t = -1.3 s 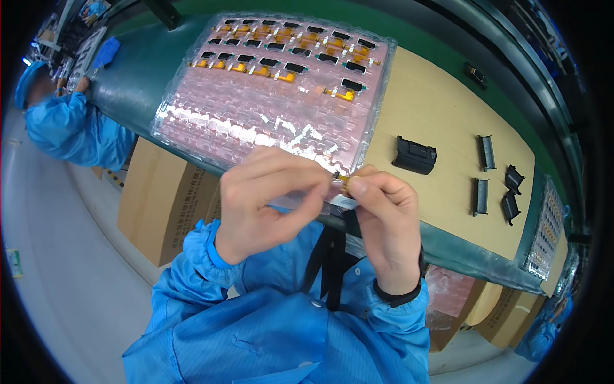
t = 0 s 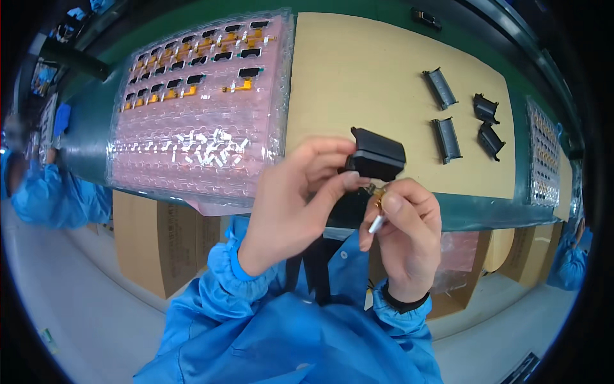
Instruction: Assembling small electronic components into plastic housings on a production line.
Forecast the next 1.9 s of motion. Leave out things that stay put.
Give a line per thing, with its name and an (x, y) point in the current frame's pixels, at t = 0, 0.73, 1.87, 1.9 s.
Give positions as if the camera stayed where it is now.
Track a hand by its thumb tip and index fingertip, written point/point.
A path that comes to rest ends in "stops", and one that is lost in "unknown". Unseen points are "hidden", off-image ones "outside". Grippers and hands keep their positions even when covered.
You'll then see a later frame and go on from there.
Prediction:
black plastic housing: (377, 155) (377, 168) (360, 161) (361, 161)
small display module with orange flex cable: (378, 211) (375, 212) (360, 193) (361, 194)
left hand: (346, 173)/(351, 148) (344, 203)/(353, 172) (326, 185)/(328, 165) (326, 188)/(329, 166)
right hand: (403, 201)/(389, 196) (378, 195)/(375, 194) (361, 201)/(398, 158) (359, 202)/(392, 159)

